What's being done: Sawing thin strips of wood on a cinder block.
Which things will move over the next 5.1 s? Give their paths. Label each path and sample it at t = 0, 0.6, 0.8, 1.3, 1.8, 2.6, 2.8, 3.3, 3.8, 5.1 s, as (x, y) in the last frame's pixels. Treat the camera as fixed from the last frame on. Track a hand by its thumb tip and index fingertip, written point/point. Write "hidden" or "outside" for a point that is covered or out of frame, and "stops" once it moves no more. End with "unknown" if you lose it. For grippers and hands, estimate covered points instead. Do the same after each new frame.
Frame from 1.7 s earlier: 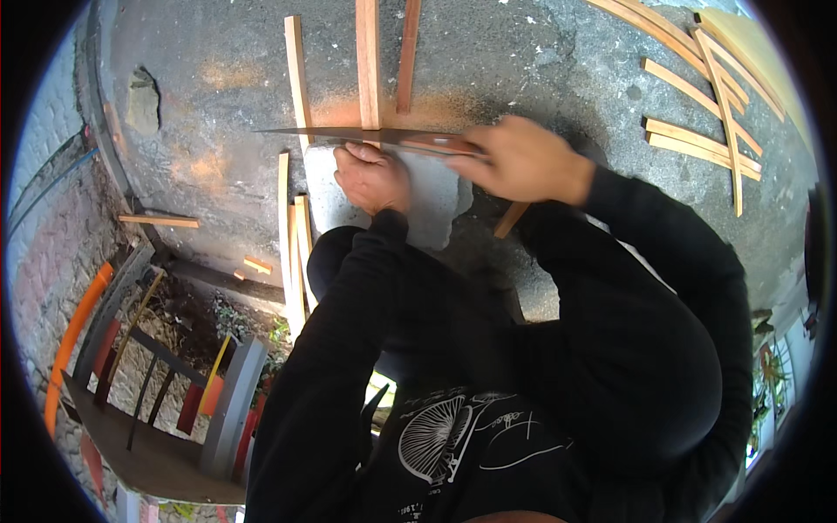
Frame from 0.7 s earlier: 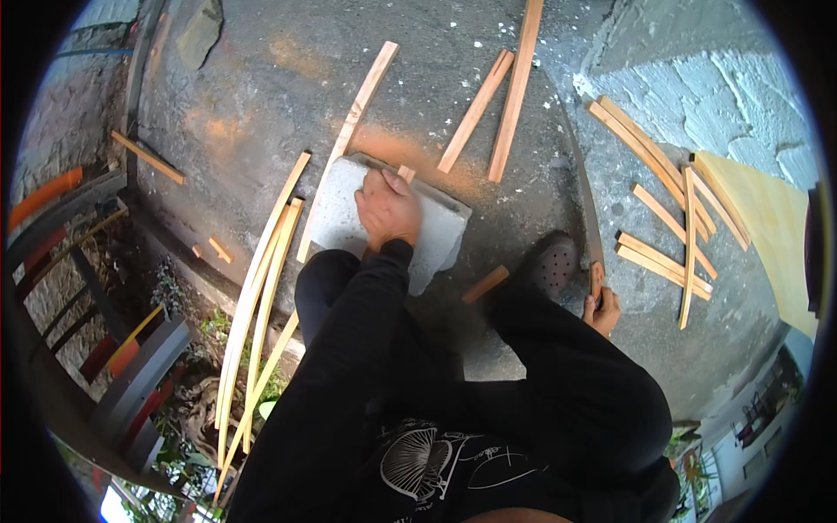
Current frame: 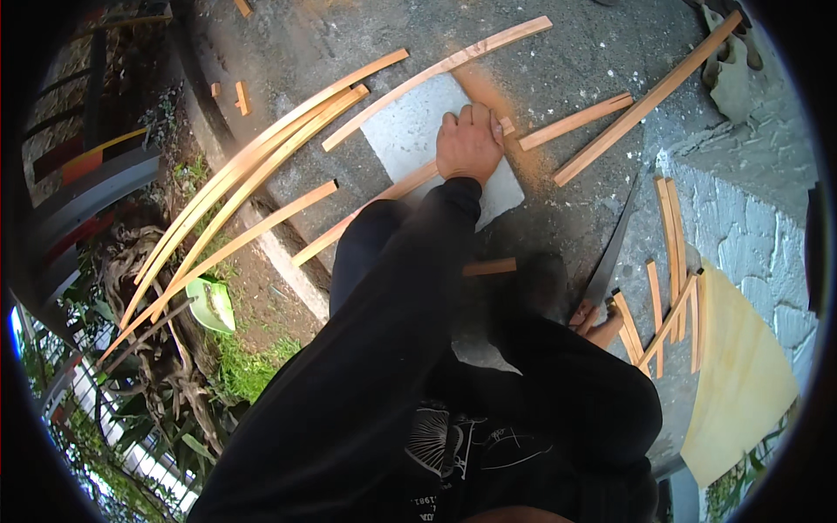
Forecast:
hand saw with wooden handle: (609, 259) (611, 277) stops
long reddish wood strip: (399, 191) (403, 161) (395, 171) (330, 221) (257, 237) (286, 80) (308, 62) (371, 120) (342, 146) (318, 172)
pinkish wood strip: (650, 101) (681, 108) (665, 145) (682, 207) (641, 114) (527, 55) (602, 78) (297, 227) (270, 164) (687, 263)
left hand: (497, 119)/(487, 118) (533, 171)/(514, 136) (506, 174)/(500, 148) (74, 179)/(242, 1) (86, 181)/(133, 143) (298, 44)/(287, 31) (343, 28)/(323, 7) (199, 264)/(299, 9) (326, 174)/(214, 72) (87, 215)/(49, 131)
right hand: (594, 305)/(613, 303) (644, 111)/(664, 114) (644, 149)/(641, 151) (618, 257)/(618, 238) (553, 240)/(551, 211) (565, 217)/(575, 231) (586, 219)/(587, 231) (460, 275)/(474, 244) (436, 224)/(454, 168) (625, 208)/(637, 195)

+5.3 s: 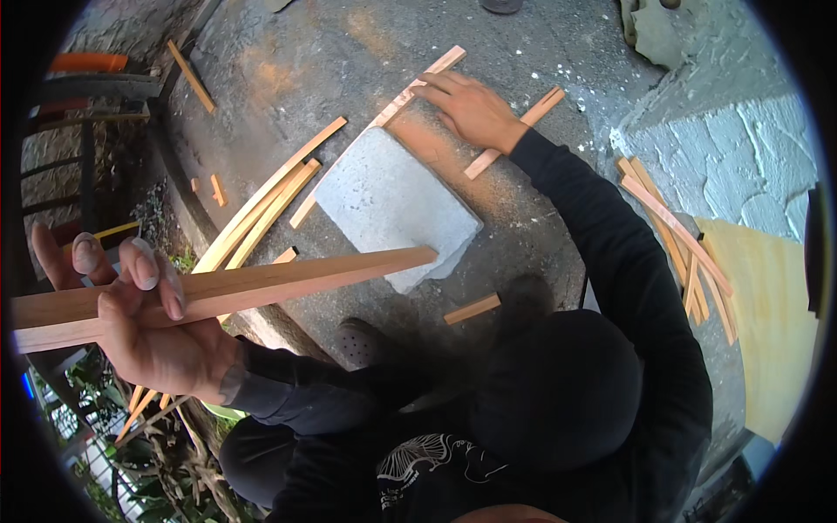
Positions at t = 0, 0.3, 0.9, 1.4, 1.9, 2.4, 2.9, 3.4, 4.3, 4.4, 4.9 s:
long reddish wood strip: (222, 290) (220, 347) (229, 312) (269, 284) (280, 225) (350, 238) (329, 231) (370, 231) (405, 231) (398, 241) (385, 188)
pale wood strip: (379, 120) (375, 126) (370, 125) (393, 91) (553, 196) (673, 255) (673, 255) (673, 255) hidden hidden hidden
yellowish wood strip with white-marked end: (652, 342) (652, 342) (652, 342) (652, 342) (652, 342) (652, 342) (651, 344) (652, 336) (320, 112) (247, 226) (378, 161)
left hand: (106, 306)/(55, 238) (134, 381)/(88, 340) (116, 337)/(78, 287) (94, 305)/(71, 253) (99, 158)/(95, 110) (104, 93)/(96, 51) (99, 109)/(98, 72) unknown
right hand: (439, 117)/(420, 92) (418, 111)/(414, 93) (425, 126)/(419, 89) (438, 74)/(438, 69) (628, 253)/(649, 249) (672, 343)/(683, 339) (630, 333)/(654, 316) (637, 323)/(649, 309) (451, 189)/(378, 56) (309, 212)/(211, 185) (371, 196)/(332, 165)

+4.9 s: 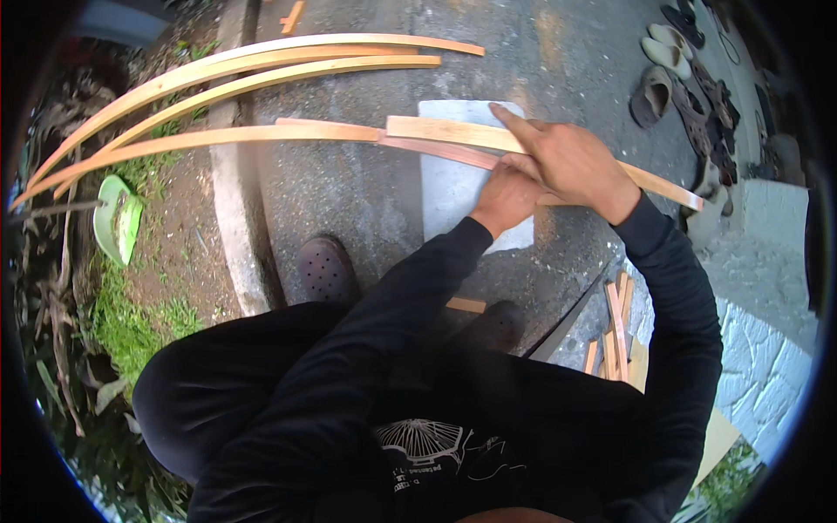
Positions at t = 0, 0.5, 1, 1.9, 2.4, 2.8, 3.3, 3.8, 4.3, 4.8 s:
long reddish wood strip: (464, 154) (494, 166) (414, 178) (506, 163) (569, 150) (591, 144) (640, 131) (634, 128) (704, 136) (711, 125)
yellowish wood strip with white-marked end: (556, 150) (586, 159) (502, 182) (507, 156) (596, 132) hidden (567, 36) (618, 94) (695, 112) (732, 122)
left hand: (540, 189)/(545, 174) (535, 265)/(539, 243) (488, 175)/(492, 154) (492, 166)/(492, 147) (590, 162)/(590, 123) unknown
right hand: (503, 161)/(490, 107) (453, 180)/(437, 135) (453, 187)/(428, 155) (579, 214)/(596, 231) (680, 113)/(618, 91) unknown

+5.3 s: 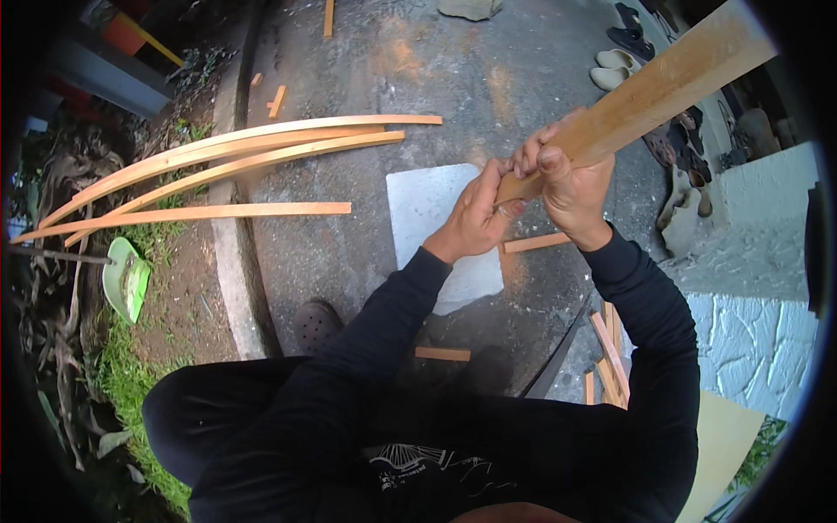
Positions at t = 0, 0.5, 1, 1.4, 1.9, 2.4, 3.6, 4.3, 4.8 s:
long reddish wood strip: (615, 141) (527, 167) (517, 124) (549, 150) (561, 73) (485, 183) (470, 98) (497, 191) (436, 188)
yellowish wood strip with white-marked end: (608, 120) (541, 127) (483, 129) (528, 156) (569, 53) (448, 183) (453, 111) (487, 196) (406, 200)
left hand: (524, 198)/(512, 175) (408, 121)/(408, 20) (522, 32)/(569, 34) (648, 89)/(593, 41) (591, 67)/(565, 65) (466, 190)/(454, 177) outside (610, 59)/outside (541, 125)/(507, 126)
right hand: (544, 135)/(538, 138) (452, 179)/(473, 124) (424, 169)/(458, 109) (447, 156)/(474, 112) (556, 311)/(596, 262) (506, 384)/(514, 383) outside unknown

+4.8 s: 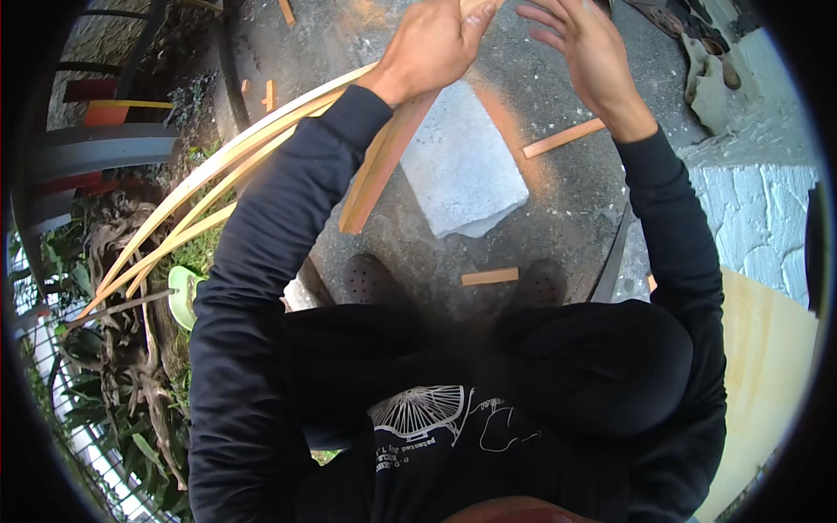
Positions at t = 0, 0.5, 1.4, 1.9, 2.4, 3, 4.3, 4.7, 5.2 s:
hand saw with wooden handle: (609, 272) (616, 269) (610, 282) (577, 117) (570, 131) (575, 137) (606, 209) (591, 171) (568, 183)
long reddish wood strip: (416, 111) (504, 117) (504, 121) (501, 121) (501, 124) (501, 123) (513, 104) (499, 133) (503, 141)
yellowish wood strip with white-marked end: (390, 131) (491, 116) (483, 122) (479, 121) (483, 123) (480, 125) (458, 85) stops
left hand: (494, 16)/(464, 31) (485, 131)/(468, 119) (476, 136)/(471, 120) (476, 136)/(472, 121) (478, 136)/(475, 121) (479, 134)/(475, 121) (519, 110)/(505, 81) (494, 145)/(485, 131) (499, 150)/(483, 143)
right hand: outside (598, 296)/(619, 289) (599, 325)/(612, 315) (594, 200)/(604, 178) (590, 206)/(599, 183) (596, 205)/(605, 181) (592, 296)/(605, 277) (598, 261)/(612, 236) (591, 274)/(603, 244)

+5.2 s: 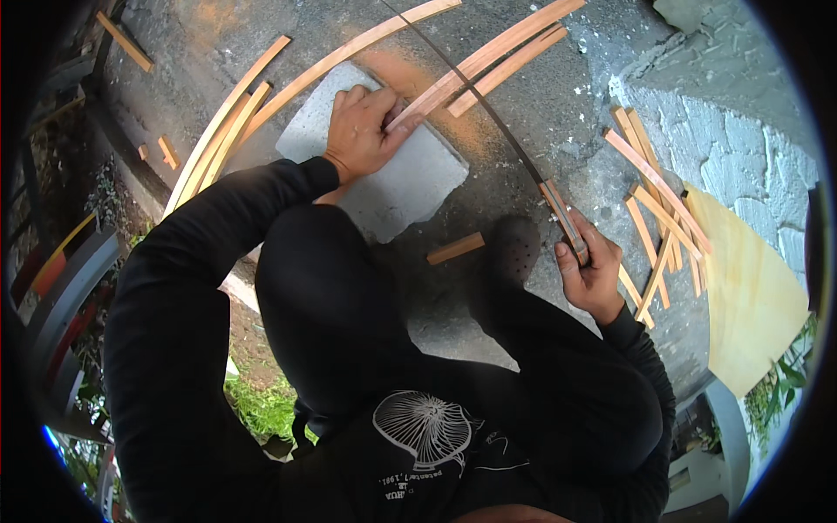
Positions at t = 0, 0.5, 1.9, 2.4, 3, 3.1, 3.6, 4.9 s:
hand saw with wooden handle: (513, 141) (497, 163) (518, 167) (516, 162) (517, 151) (527, 159) (519, 170) (480, 108)
long reddish wood strip: (418, 110) (423, 107) (417, 106) (410, 101) (417, 106) (416, 103) (408, 100) (408, 88)
left hand: (417, 122)/(395, 121) (403, 109)/(383, 114) (569, 32)/(538, 5) outside (550, 0)/outside outside (560, 5)/outside outside
right hand: (559, 248)/(568, 211) (543, 258)/(550, 223) (555, 263)/(565, 227) (566, 255)/(572, 216) (574, 242)/(577, 204) (590, 250)/(593, 209) (581, 265)/(586, 222) (540, 206)/(544, 175)

